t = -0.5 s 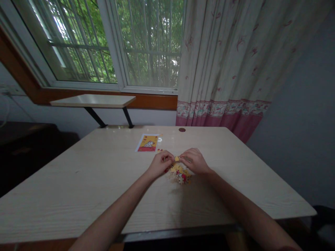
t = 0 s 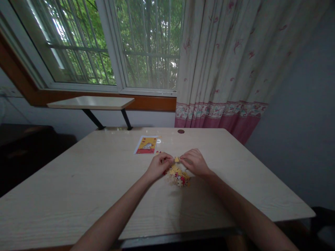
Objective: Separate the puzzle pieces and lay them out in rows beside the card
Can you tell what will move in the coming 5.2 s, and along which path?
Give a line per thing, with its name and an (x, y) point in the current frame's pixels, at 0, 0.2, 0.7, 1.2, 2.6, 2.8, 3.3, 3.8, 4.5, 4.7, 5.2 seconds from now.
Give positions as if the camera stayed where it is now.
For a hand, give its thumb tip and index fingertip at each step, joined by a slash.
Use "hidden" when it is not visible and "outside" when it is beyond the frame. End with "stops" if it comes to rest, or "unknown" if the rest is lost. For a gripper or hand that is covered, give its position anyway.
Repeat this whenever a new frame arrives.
yellow puzzle piece with dark marks: (177, 160) (180, 154) (180, 151) (169, 150) (166, 152) stops
white and yellow puzzle piece: hidden hidden hidden hidden hidden hidden (170, 167) (169, 164) (181, 153) stops
left hand: (173, 159)/(173, 161) (171, 159)/(172, 160) (159, 162)/(161, 163) (155, 162)/(156, 164) (161, 165)/(163, 166) (161, 164)/(163, 165) (171, 169)/(170, 166) (168, 167)/(168, 164) (167, 169)/(166, 171) stops
right hand: (181, 160)/(181, 160) (184, 155)/(184, 156) (183, 152)/(183, 152) (172, 152)/(172, 151) (188, 172)/(187, 167) (188, 169)/(188, 166) (170, 166)/(171, 158) (174, 165)/(173, 163) (185, 154)/(184, 154) stops

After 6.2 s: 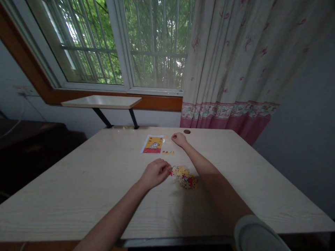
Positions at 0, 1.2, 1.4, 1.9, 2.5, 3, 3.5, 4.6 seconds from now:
pale yellow puzzle piece: hidden hidden hidden (183, 170) (182, 168) (181, 165) (192, 154) (181, 138)
left hand: (170, 168)/(169, 171) (170, 168)/(169, 171) (171, 169)/(170, 172) (179, 174)/(181, 168) (179, 170)/(180, 167) (177, 167)/(178, 164) (175, 169)/(174, 165) (173, 171)/(171, 172)
right hand: (172, 139)/(172, 138) (191, 160)/(188, 159) (188, 171)/(186, 169) (184, 171)/(186, 170) (184, 166)/(183, 165) (183, 166)/(184, 166) (195, 155)/(193, 155) (184, 138)/(183, 138)

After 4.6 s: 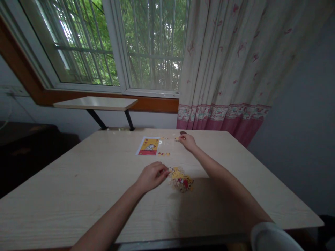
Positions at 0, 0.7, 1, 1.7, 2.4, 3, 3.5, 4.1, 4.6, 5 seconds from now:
red puzzle piece: hidden hidden hidden hidden (179, 166) (176, 171) (173, 166) (180, 161) (181, 160) (178, 155)
right hand: (180, 139)/(179, 139) (174, 139)/(174, 139) (174, 138)/(173, 138) (181, 162)/(178, 160) (180, 166)/(179, 167) (176, 170)/(177, 170) (176, 168)/(177, 168) (182, 162)/(183, 162) (184, 161)/(184, 160) (180, 155)/(180, 155)

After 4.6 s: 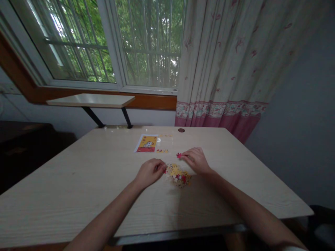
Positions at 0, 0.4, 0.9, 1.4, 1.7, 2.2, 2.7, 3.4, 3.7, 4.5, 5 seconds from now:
red puzzle piece: (179, 155) (176, 151) (159, 146) stops
plain yellow puzzle piece: hidden hidden hidden hidden hidden hidden (173, 166) (170, 160) (168, 160) (171, 163) (181, 149)
left hand: (165, 166)/(164, 169) (165, 167)/(164, 170) (165, 167)/(163, 170) (165, 167)/(163, 170) (164, 167)/(163, 170) (168, 169)/(172, 166) (169, 169)/(170, 169) (170, 164)/(168, 166) (167, 162)/(167, 163) (167, 164)/(167, 167) (166, 166)/(166, 168)
right hand: (182, 157)/(182, 157) (178, 152)/(178, 152) (162, 147)/(162, 146) (161, 147)/(161, 146) (163, 147)/(162, 146) (177, 166)/(175, 166) (176, 165)/(175, 166) (173, 161)/(172, 162) (171, 163)/(170, 164) (176, 162)/(174, 161) (184, 150)/(183, 149)

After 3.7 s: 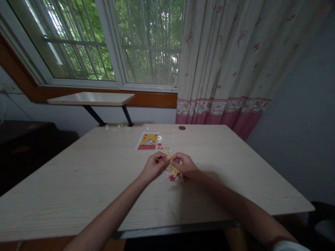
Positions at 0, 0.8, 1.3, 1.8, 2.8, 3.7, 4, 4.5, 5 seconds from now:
plain yellow puzzle piece: (169, 157) (171, 160) (181, 146) (174, 148) stops
white and yellow patterned puzzle piece: hidden hidden hidden hidden hidden (171, 161) (172, 161) (182, 150) (178, 143)
left hand: (168, 159)/(167, 160) (168, 161)/(168, 164) (167, 163)/(167, 165) (167, 164)/(166, 167) (170, 167)/(173, 163) (170, 162)/(170, 159) (171, 163)/(170, 160) (167, 163)/(168, 163) (168, 164)/(168, 166)
right hand: (172, 161)/(171, 161) (177, 159)/(175, 158) (185, 147)/(183, 146) (178, 148)/(176, 148) (180, 156)/(178, 156) (174, 164)/(173, 161) (175, 162)/(175, 161) (185, 151)/(185, 151) (181, 142)/(181, 143)

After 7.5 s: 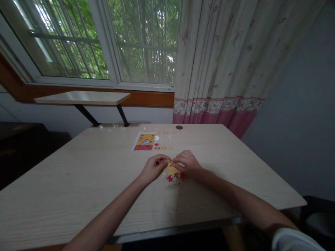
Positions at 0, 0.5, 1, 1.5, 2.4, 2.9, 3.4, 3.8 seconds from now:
yellow puzzle piece: (171, 162) (171, 161) (180, 153) (176, 148) stops
left hand: (169, 161)/(170, 160) (169, 160)/(169, 156) (164, 163)/(166, 160) (163, 163)/(166, 161) (163, 163)/(165, 161) (167, 164)/(169, 163) (169, 160)/(167, 161) (170, 162)/(168, 164)
right hand: (173, 165)/(173, 163) (174, 166)/(174, 160) (181, 158)/(182, 152) (177, 151)/(178, 146) (177, 149)/(176, 147) (179, 160)/(178, 160) (172, 166)/(172, 164) (172, 162)/(172, 163)

